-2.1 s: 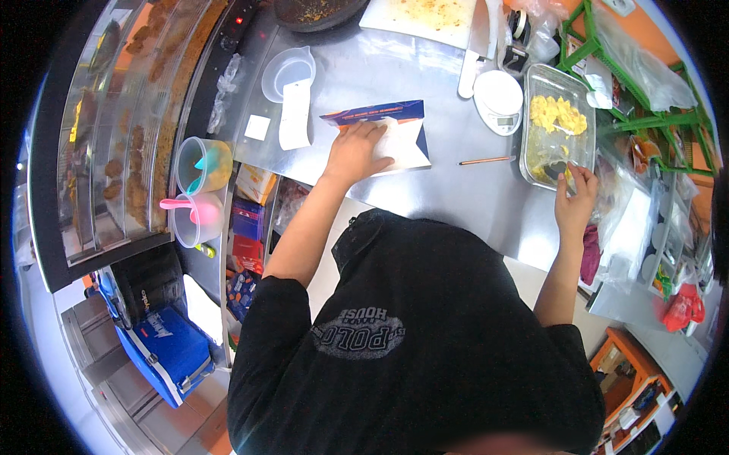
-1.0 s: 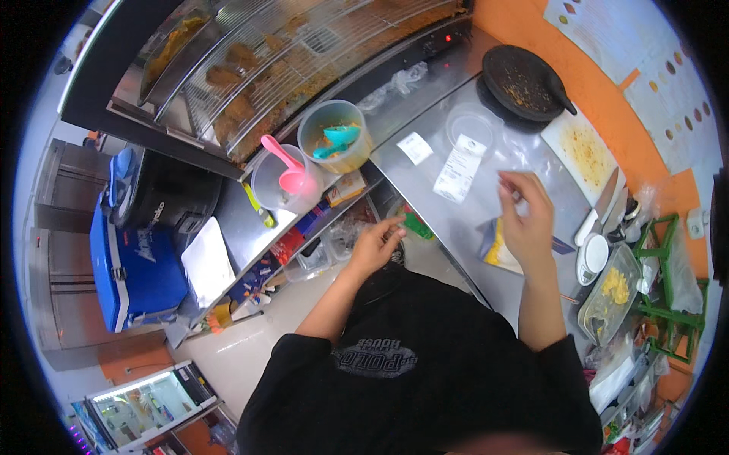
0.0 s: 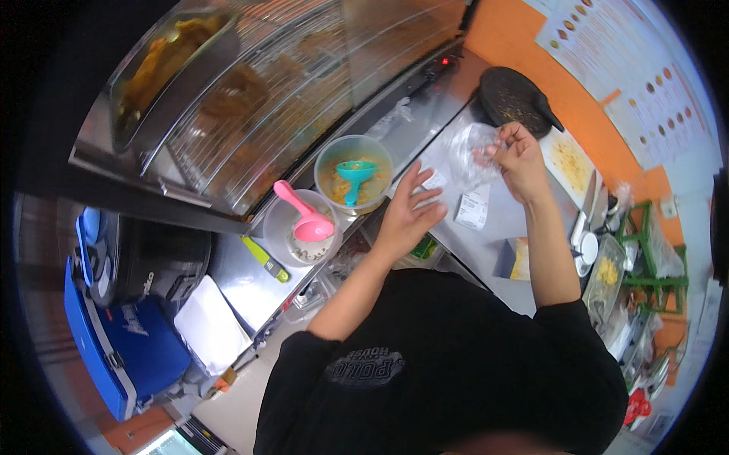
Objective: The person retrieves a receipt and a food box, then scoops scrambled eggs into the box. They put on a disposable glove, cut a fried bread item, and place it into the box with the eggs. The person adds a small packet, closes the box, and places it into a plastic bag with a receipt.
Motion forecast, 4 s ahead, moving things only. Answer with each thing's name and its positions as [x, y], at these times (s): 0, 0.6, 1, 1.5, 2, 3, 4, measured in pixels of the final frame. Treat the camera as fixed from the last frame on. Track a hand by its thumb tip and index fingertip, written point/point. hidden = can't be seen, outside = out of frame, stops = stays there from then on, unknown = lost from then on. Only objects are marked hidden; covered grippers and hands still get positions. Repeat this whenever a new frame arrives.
left hand: [442, 209]/[423, 168] [462, 170]/[448, 165] [483, 200]/[452, 163] [469, 206]/[441, 163] [480, 226]/[473, 208] [398, 187]/[434, 162] [464, 166]/[460, 146]
right hand: [489, 151]/[497, 136] [528, 185]/[525, 180] [526, 168]/[520, 164] [495, 208]/[498, 191] [492, 193]/[492, 183] [457, 244]/[447, 231] [456, 239]/[455, 234]

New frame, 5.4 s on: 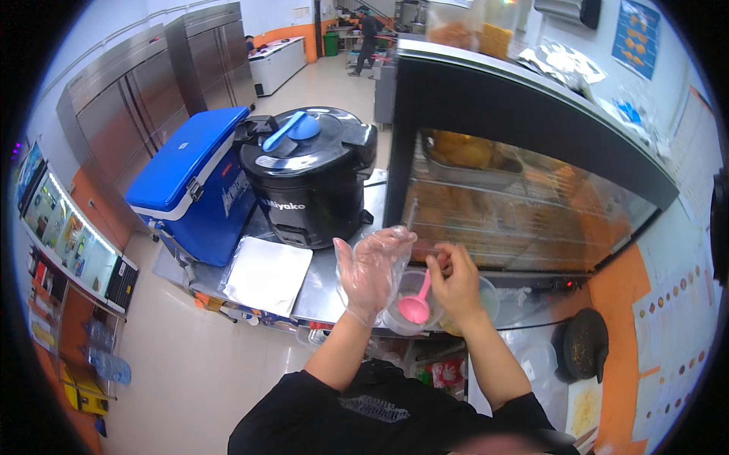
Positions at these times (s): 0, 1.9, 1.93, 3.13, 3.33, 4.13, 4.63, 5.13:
breaded fried cutlet: hidden hidden hidden hidden [469, 155] [463, 156] [461, 168] [393, 238]
sliding glass warmer door: [473, 199] [473, 199] [473, 199] [473, 199] [473, 199] [473, 199] [473, 199] [524, 216]
left hand: [331, 241]/[394, 244] [467, 133]/[461, 109] [465, 134]/[458, 110] [473, 139]/[458, 129] [480, 154]/[465, 142] [462, 172]/[469, 149] [452, 176]/[440, 148] [380, 241]/[370, 228]
right hand: [429, 262]/[438, 253] [519, 338]/[525, 335] [519, 340]/[525, 337] [492, 352]/[498, 347] [488, 354]/[494, 348] [475, 359]/[481, 352] [478, 338]/[484, 329] [461, 251]/[495, 218]

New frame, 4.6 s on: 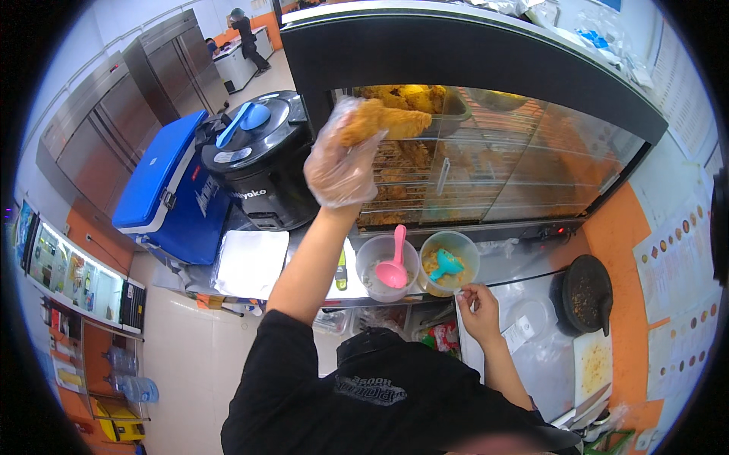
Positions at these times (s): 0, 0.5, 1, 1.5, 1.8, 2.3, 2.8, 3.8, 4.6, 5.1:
breaded fried cutlet: [384, 122] [339, 205] [389, 222] [525, 286] [587, 357] [590, 372] stops
white-handled kitchen knife: [590, 404] [590, 404] [590, 404] [590, 404] [587, 405] [586, 404] [596, 380] stops
sliding glass warmer door: [492, 159] [487, 162] [412, 158] [417, 132] stops
left hand: [377, 131]/[354, 107] [327, 211]/[321, 200] [359, 233]/[358, 208] [503, 285]/[508, 257] [580, 358]/[590, 344] [578, 357]/[587, 361] [578, 374]/[583, 365] stops
right hand: [460, 297]/[465, 288] [423, 208]/[455, 169] [367, 249]/[368, 199] [566, 353]/[581, 335] [562, 411]/[571, 411] [554, 415]/[569, 418] [576, 400]/[568, 402] [580, 396]/[566, 404] stops

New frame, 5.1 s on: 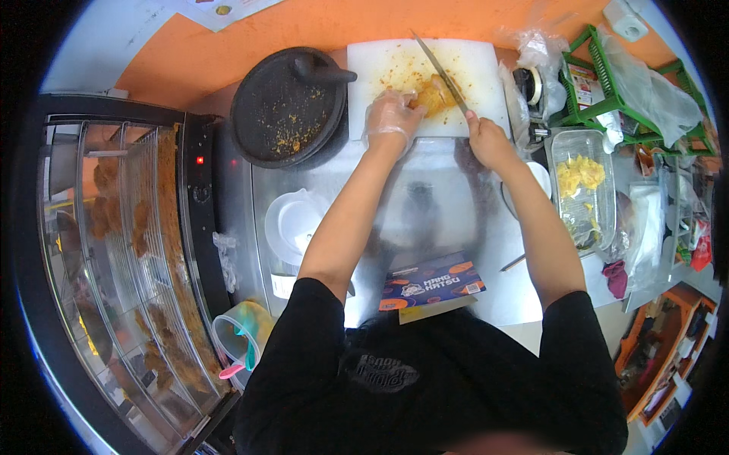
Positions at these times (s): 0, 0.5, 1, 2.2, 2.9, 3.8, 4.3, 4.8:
breaded fried cutlet: [434, 96] [438, 96] [439, 95] [437, 98] [434, 96] [436, 100] [407, 85] [368, 295]
white-handled kitchen knife: [447, 80] [444, 87] [422, 96] [412, 101] [453, 92] [484, 121] stops
left hand: [423, 110]/[411, 99] [414, 109]/[404, 101] [414, 108]/[404, 102] [408, 114]/[398, 113] [399, 107]/[391, 103] [413, 106]/[450, 92] [417, 96]/[416, 83] [353, 308]/[397, 250]
right hand: [467, 112]/[475, 132] [465, 124]/[471, 142] [452, 133]/[456, 153] [437, 135]/[446, 157] [470, 134]/[472, 146] [512, 237]/[514, 228] [507, 257]/[509, 247] [462, 269]/[473, 250]

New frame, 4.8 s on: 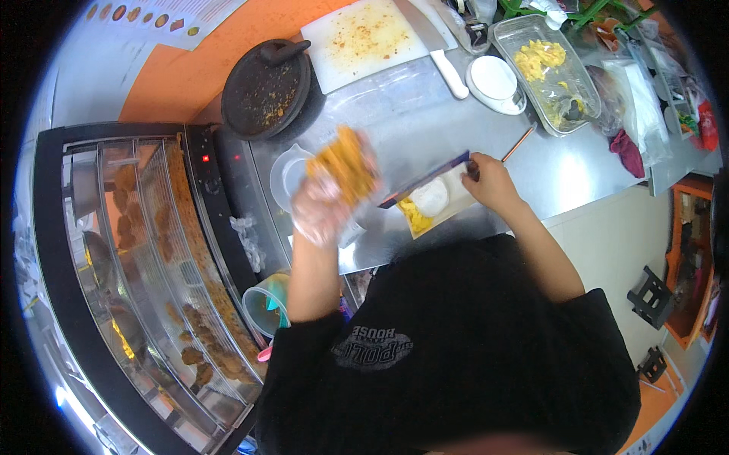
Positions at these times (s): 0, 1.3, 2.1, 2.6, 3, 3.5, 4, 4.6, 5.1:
blue and orange food box: [435, 198] [434, 188] [453, 190] [442, 192] stops
breaded fried cutlet: [343, 167] [459, 192] stops
left hand: [333, 185]/[364, 133] [430, 188]/[430, 179] [446, 200]/[448, 189] [422, 202]/[403, 181] [455, 287]/[440, 258] [281, 208]/[271, 209] [252, 217]/[248, 213] [239, 207]/[238, 204] [248, 223]/[239, 218]
right hand: [463, 178]/[469, 159] [470, 186]/[467, 172] [488, 171]/[493, 160] [436, 238]/[440, 230] [486, 116]/[487, 114] [413, 212]/[412, 202] [473, 196]/[472, 187] [497, 194]/[497, 188] [482, 201]/[485, 191]

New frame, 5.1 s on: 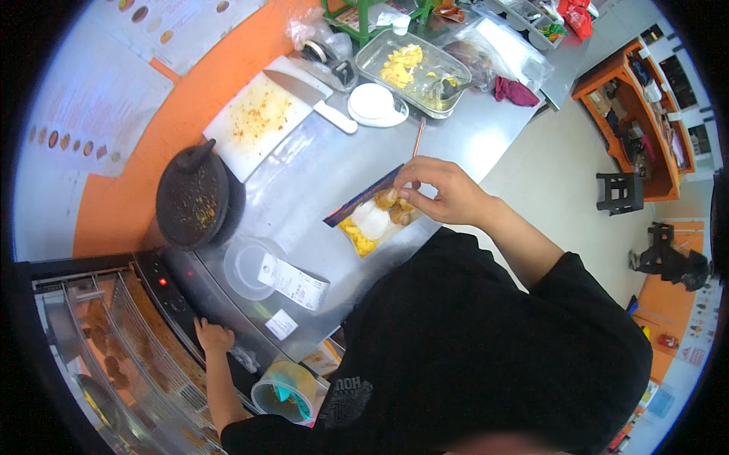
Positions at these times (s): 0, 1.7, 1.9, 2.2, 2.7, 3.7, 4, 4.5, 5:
left hand: [225, 332]/[215, 331] [483, 328]/[490, 330] [443, 331]/[443, 332] [431, 323]/[431, 323] [440, 328]/[440, 327] [416, 308]/[415, 309] [417, 304]/[415, 305] [426, 299]/[423, 299] [436, 311]/[433, 309]

